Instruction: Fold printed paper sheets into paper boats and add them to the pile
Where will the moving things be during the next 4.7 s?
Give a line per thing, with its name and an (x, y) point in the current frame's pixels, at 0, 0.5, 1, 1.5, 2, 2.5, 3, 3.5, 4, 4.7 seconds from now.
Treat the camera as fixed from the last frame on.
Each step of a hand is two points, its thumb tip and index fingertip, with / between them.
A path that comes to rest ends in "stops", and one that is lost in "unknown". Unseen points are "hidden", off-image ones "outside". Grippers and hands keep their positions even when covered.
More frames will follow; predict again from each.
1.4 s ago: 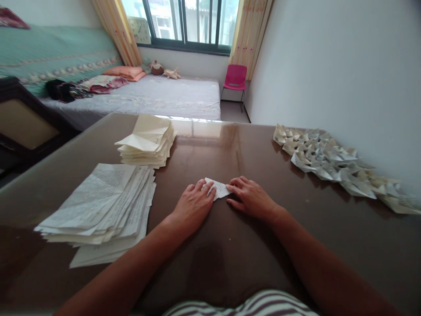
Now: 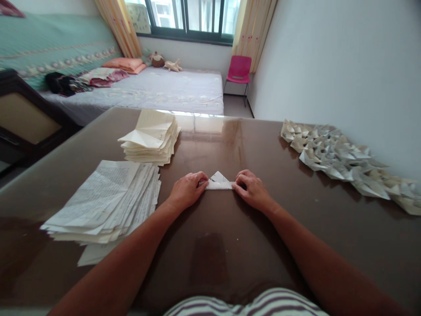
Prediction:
left hand: (207, 183)/(206, 182) (211, 186)/(216, 179) (217, 197)/(226, 187) (208, 197)/(211, 188) (212, 195)/(213, 190) (212, 191)/(214, 190) (214, 190)/(214, 190) (222, 189)/(223, 186) (226, 191)/(225, 190) (226, 189)/(223, 190)
right hand: (234, 185)/(238, 188) (233, 185)/(238, 188) (234, 191)/(228, 189) (241, 193)/(236, 192) (238, 193)/(234, 190) (234, 190)/(232, 186) (234, 186)/(230, 185) (235, 185)/(231, 185) (232, 189)/(229, 189) (230, 189)/(226, 189)

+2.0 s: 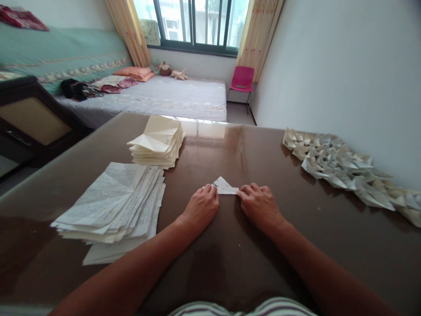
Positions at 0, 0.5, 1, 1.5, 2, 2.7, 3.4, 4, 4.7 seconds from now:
left hand: (215, 199)/(216, 194) (215, 195)/(217, 194) (217, 194)/(216, 194) (225, 193)/(226, 190) (229, 195)/(227, 195) (229, 194)/(226, 195) (228, 195)/(225, 196) (216, 186)/(217, 186) (227, 194)/(224, 194)
right hand: (240, 198)/(237, 195) (236, 195)/(234, 191) (237, 192)/(233, 190) (238, 190)/(233, 190) (234, 194)/(231, 194) (233, 194)/(229, 194) (234, 193)/(237, 196) (248, 189)/(247, 192) (232, 193)/(231, 192)

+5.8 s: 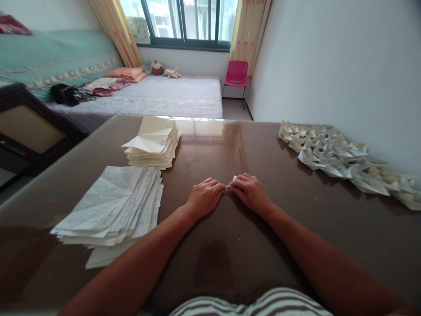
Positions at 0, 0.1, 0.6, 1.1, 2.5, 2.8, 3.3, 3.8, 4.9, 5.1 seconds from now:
right hand: (230, 188)/(230, 189) (230, 189)/(229, 190) (230, 190)/(224, 185) (229, 197)/(227, 190) (240, 190)/(235, 185) (239, 190)/(233, 187) (238, 191)/(232, 188) (237, 191)/(231, 185) (227, 193)/(228, 190) (227, 192)/(227, 188)

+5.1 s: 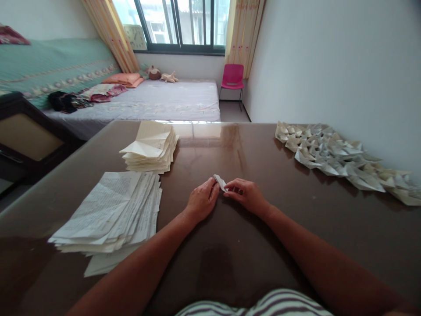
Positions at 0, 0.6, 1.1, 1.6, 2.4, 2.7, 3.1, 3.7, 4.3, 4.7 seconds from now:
small folded printed paper: (220, 183) (225, 185) (228, 184) (228, 186) (231, 192) (230, 194) (230, 193) (231, 192) (229, 199) (229, 197)
left hand: (219, 185)/(219, 190) (222, 190)/(221, 194) (224, 195)/(222, 198) (222, 193)/(222, 188) (220, 195)/(223, 191) (221, 195)/(223, 191) (222, 198)/(222, 200) (227, 206)/(237, 199) (226, 210)/(231, 203) (226, 213)/(230, 203)
right hand: (225, 194)/(225, 190) (227, 192)/(226, 185) (233, 192)/(228, 185) (232, 192)/(232, 192) (234, 187)/(234, 185) (240, 193)/(235, 188) (244, 194)/(237, 194) (239, 194)/(237, 195) (228, 210)/(220, 188) (227, 212)/(222, 185)

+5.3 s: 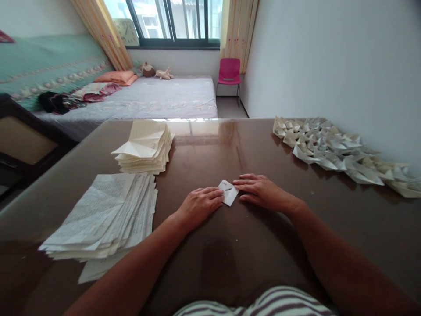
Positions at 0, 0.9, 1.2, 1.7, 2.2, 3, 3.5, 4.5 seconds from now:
left hand: (221, 204)/(225, 200) (219, 195)/(221, 193) (220, 191)/(221, 190) (218, 194)/(221, 193) (218, 190)/(219, 187) (224, 200)/(228, 192) (225, 202)/(229, 193) (217, 201)/(222, 195)
right hand: (241, 199)/(231, 187) (233, 190)/(230, 190) (234, 187)/(231, 185) (233, 190)/(232, 192) (233, 187)/(230, 184) (233, 188)/(232, 187) (235, 191)/(227, 187) (231, 210)/(227, 186)

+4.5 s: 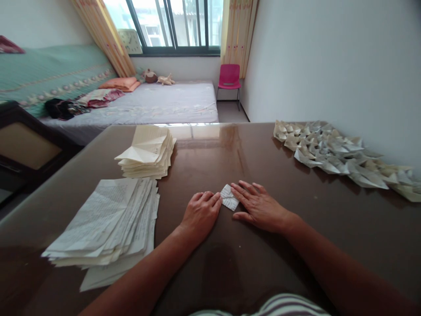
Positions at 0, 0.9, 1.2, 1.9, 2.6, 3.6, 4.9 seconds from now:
left hand: (220, 206)/(224, 200) (222, 205)/(226, 197) (221, 202)/(225, 193) (221, 201)/(225, 193) (222, 205)/(224, 204) (221, 196)/(226, 189) (219, 206)/(222, 200)
right hand: (234, 215)/(229, 190) (236, 198)/(240, 197) (235, 195)/(236, 194) (234, 200)/(231, 197) (235, 205)/(232, 204) (235, 194)/(235, 195) (248, 210)/(240, 201)

